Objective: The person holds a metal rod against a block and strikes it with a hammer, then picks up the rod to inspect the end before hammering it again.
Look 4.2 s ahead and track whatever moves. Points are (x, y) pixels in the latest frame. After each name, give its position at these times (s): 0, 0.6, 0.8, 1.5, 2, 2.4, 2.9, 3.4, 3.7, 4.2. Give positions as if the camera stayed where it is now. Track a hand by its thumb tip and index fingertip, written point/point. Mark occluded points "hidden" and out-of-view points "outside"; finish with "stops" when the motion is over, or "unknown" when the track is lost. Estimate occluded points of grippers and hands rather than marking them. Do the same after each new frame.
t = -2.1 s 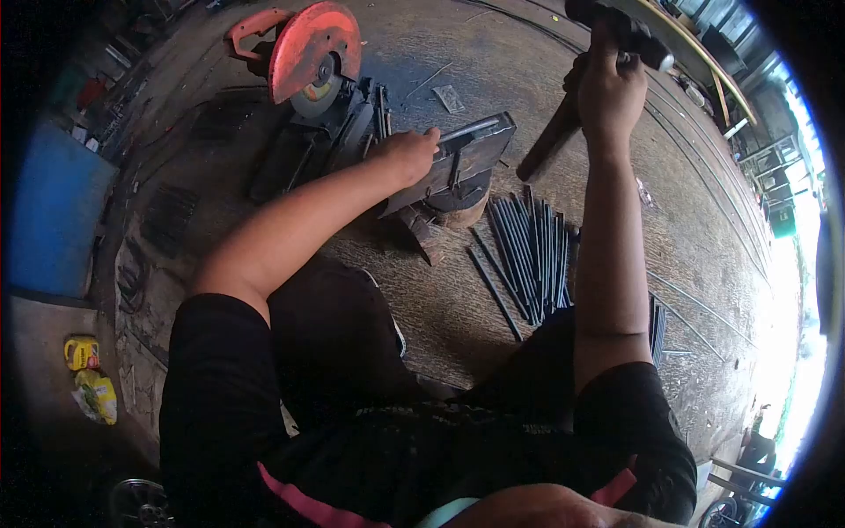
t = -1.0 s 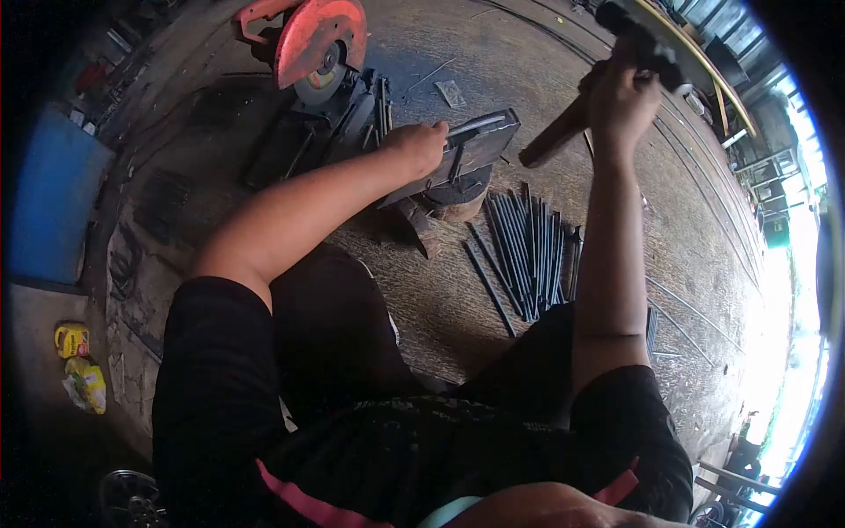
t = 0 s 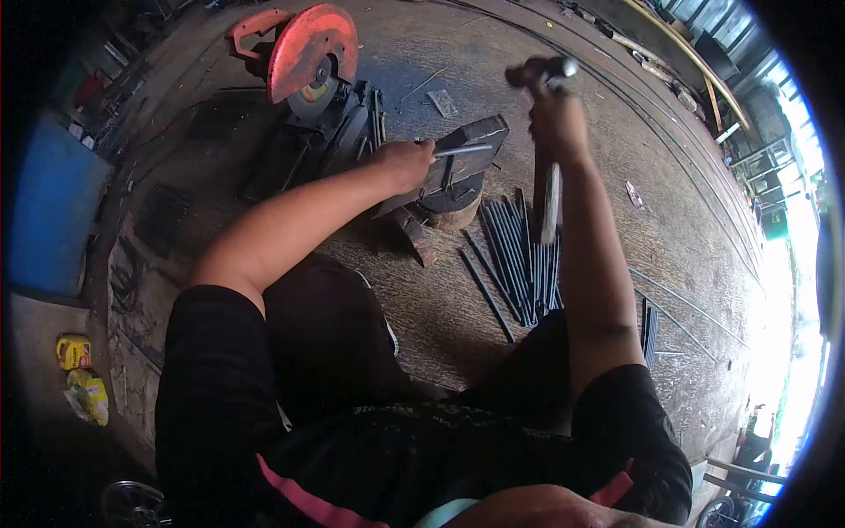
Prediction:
ball-peen hammer with wooden handle: (544, 156) (545, 135) (554, 121) (530, 135) (547, 107) (532, 146) (538, 136) (542, 116) (527, 174) (546, 145)
short metal rod: (450, 152) (448, 142) (446, 140) (449, 140) (443, 137) (431, 134) (446, 139) (444, 141) (445, 140) (452, 138)
left hand: (431, 160)/(422, 149) (426, 153)/(417, 151) (428, 151)/(419, 150) (431, 155)/(423, 151) (427, 154)/(417, 150) (413, 153)/(401, 151) (427, 154)/(417, 152) (427, 155)/(417, 152) (427, 154)/(417, 150) (430, 151)/(428, 136)
right hand: (528, 79)/(535, 106) (535, 49)/(538, 69) (557, 31)/(548, 54) (523, 75)/(533, 87) (567, 40)/(557, 64) (513, 65)/(524, 81) (532, 67)/(542, 74) (556, 42)/(558, 49) (506, 103)/(517, 114) (536, 62)/(544, 80)

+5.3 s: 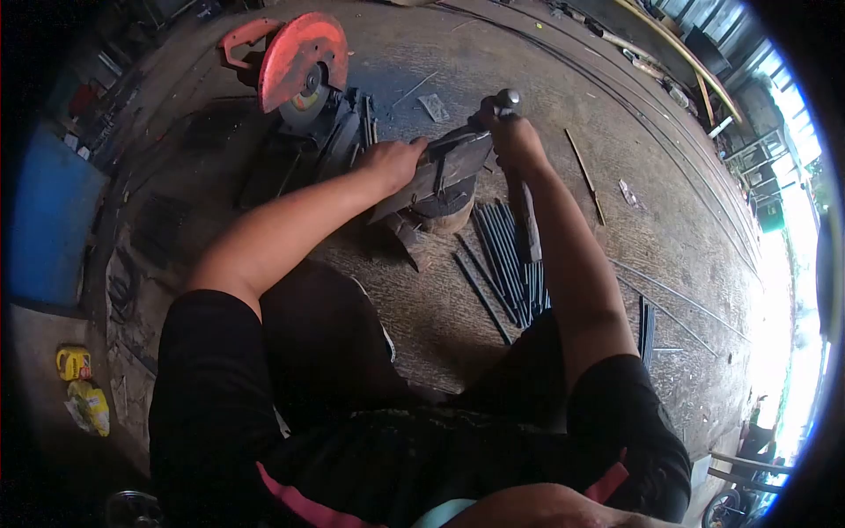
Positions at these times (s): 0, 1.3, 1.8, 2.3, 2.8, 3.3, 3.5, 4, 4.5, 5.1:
ball-peen hammer with wooden handle: (516, 185) (545, 167) (521, 186) (518, 189) (522, 183) (524, 175) (533, 170) (524, 179) (514, 191) (521, 187)
short metal rod: (442, 143) (418, 131) (437, 143) (442, 144) (441, 145) (443, 145) (442, 144) (437, 143) (441, 146) (445, 145)
left hand: (419, 149)/(420, 141) (401, 148)/(395, 141) (421, 154)/(408, 156) (429, 154)/(414, 168) stops
right hand: (487, 109)/(501, 118) (533, 93)/(539, 102) (492, 114)/(504, 130) (493, 116)/(503, 138) (488, 111)/(506, 128) (504, 103)/(518, 117) (511, 89)/(521, 121) (491, 111)/(504, 139) (486, 105)/(500, 138) (494, 108)/(506, 140)

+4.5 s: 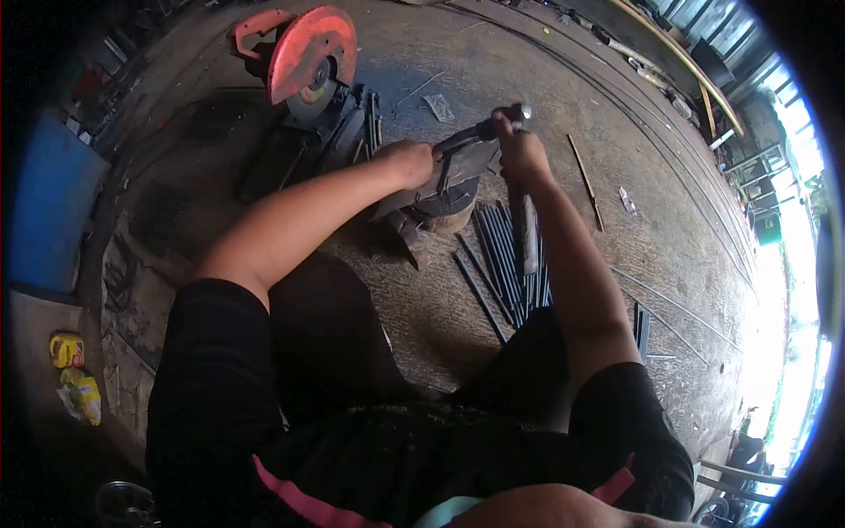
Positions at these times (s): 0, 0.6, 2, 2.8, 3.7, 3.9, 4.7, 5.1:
ball-peen hammer with wooden handle: (519, 194) (526, 191) (558, 120) (528, 178) (543, 167) (571, 127) (533, 145) (556, 128)
short metal rod: (449, 147) (452, 145) (446, 144) (447, 142) (430, 144) (449, 145) stops
left hand: (436, 153)/(416, 160) (438, 156)/(419, 163) (429, 158)/(422, 142) (427, 157)/(422, 146) (411, 154)/(406, 147) (427, 158)/(421, 150) (431, 160)/(426, 149) (433, 160)/(430, 146)
right hand: (496, 109)/(507, 142) (503, 112)/(513, 144) (587, 44)/(569, 65) (511, 112)/(523, 128) (526, 91)/(533, 118) (607, 50)/(587, 67) (542, 86)/(543, 96) (563, 57)/(557, 82)

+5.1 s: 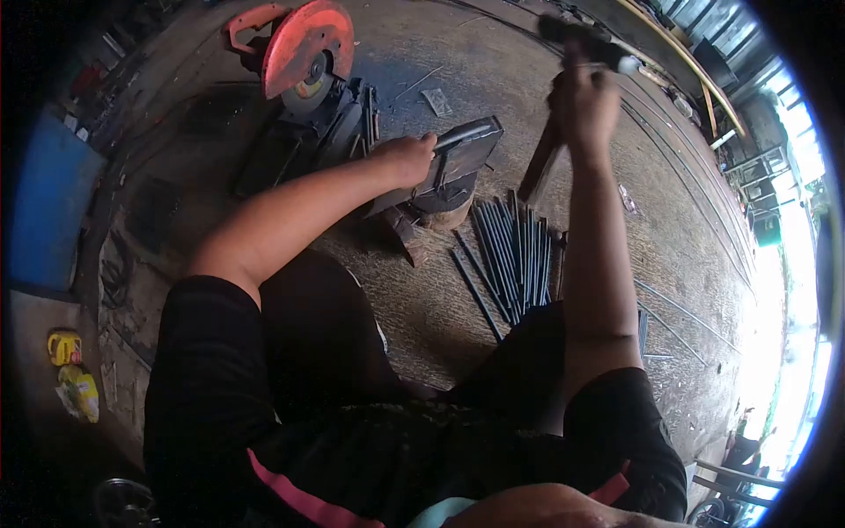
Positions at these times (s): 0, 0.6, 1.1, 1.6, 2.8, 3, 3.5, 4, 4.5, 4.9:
ball-peen hammer with wooden handle: (556, 124) (546, 170) (551, 144) (539, 164) (561, 126) (521, 190) (520, 194) (518, 191) (516, 194) (513, 200)
left hand: (429, 156)/(426, 142) (426, 148)/(419, 139) (431, 151)/(420, 148) (433, 143)/(418, 146) (432, 149)/(414, 156) (430, 150)/(413, 158) (429, 153)/(409, 161) (424, 145)/(409, 142) (419, 132)/(415, 154) (432, 133)/(431, 152)
right hand: (564, 52)/(557, 77) (537, 93)/(541, 121) (549, 61)/(550, 86) (530, 86)/(531, 118) (572, 48)/(568, 65) (495, 117)/(508, 131) (499, 117)/(513, 127) (497, 127)/(507, 148) (498, 132)/(511, 147) (496, 138)/(510, 152)

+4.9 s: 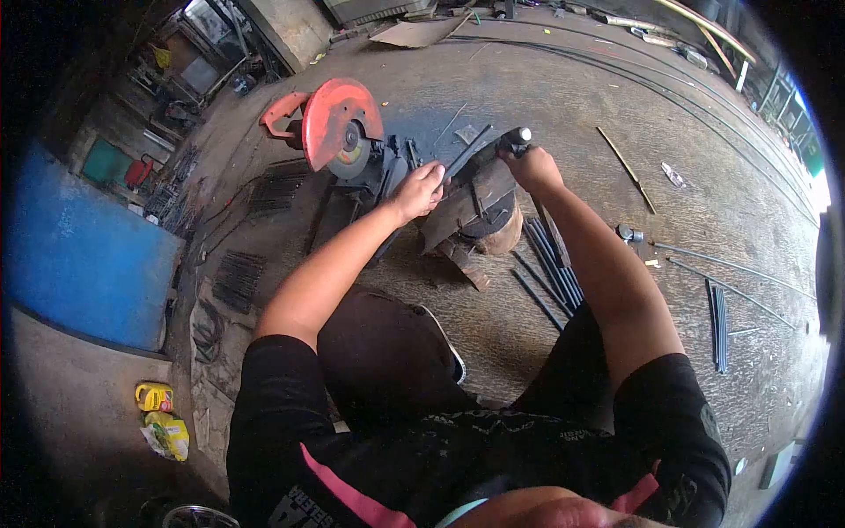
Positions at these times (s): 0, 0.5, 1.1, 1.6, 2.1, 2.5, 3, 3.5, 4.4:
ball-peen hammer with wooden handle: (539, 205) (541, 200) (529, 131) (527, 132) (532, 156) (543, 190) (538, 189) (536, 123) (532, 166)
short metal rod: (462, 156) (462, 167) (468, 169) (471, 171) (472, 167) (471, 168) (474, 169) (482, 184) (469, 165)
left hand: (442, 166)/(448, 182) (452, 178)/(440, 172) (460, 181)/(450, 188) (464, 183)/(454, 190) (465, 181)/(455, 192) (465, 181)/(454, 191) (470, 184)/(461, 190) (472, 196)/(461, 201) (460, 175)/(450, 177)
right hand: (503, 154)/(524, 163) (508, 145)/(524, 168) (518, 53)/(517, 79) (514, 49)/(513, 79) (498, 76)/(512, 107) (497, 129)/(518, 147) (493, 130)/(519, 141) (530, 40)/(519, 66) (505, 96)/(519, 117)

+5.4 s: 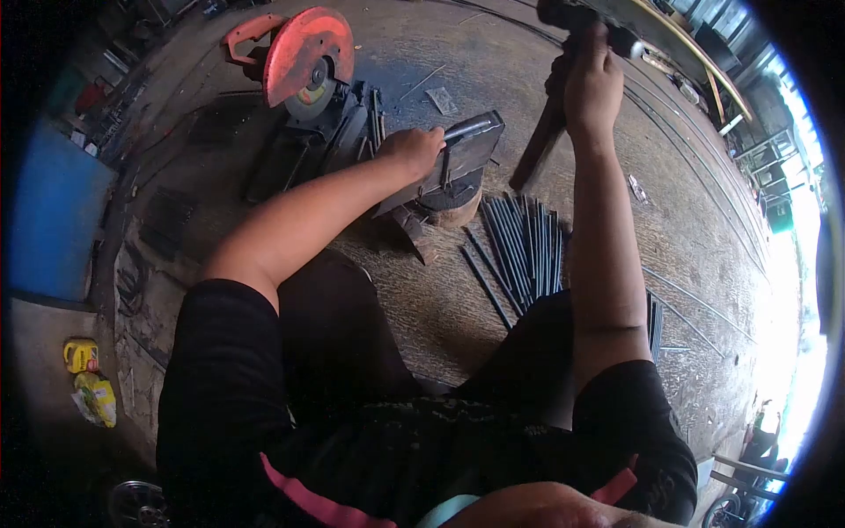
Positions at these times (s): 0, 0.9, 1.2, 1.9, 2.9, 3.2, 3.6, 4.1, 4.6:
ball-peen hammer with wooden handle: (556, 108) (521, 181) (521, 184) (521, 185) (537, 163) (530, 180) (528, 158) (539, 122) (541, 121)
short metal rod: (457, 135) (444, 136) (441, 138) (413, 137) (443, 126) (453, 136) stops
left hand: (445, 146)/(433, 142) (432, 141)/(417, 143) (425, 139)/(417, 138) (403, 139)/(392, 165) (433, 127)/(420, 132) (444, 138)/(434, 139) (443, 135)/(432, 147) (450, 140)/(437, 145) (453, 138)/(439, 144)
right hand: (597, 28)/(566, 48) (497, 107)/(508, 137) (497, 109)/(511, 145) (496, 113)/(510, 137) (566, 94)/(539, 113) (535, 98)/(520, 127) (517, 81)/(521, 109) (544, 40)/(538, 71) (556, 37)/(545, 69)

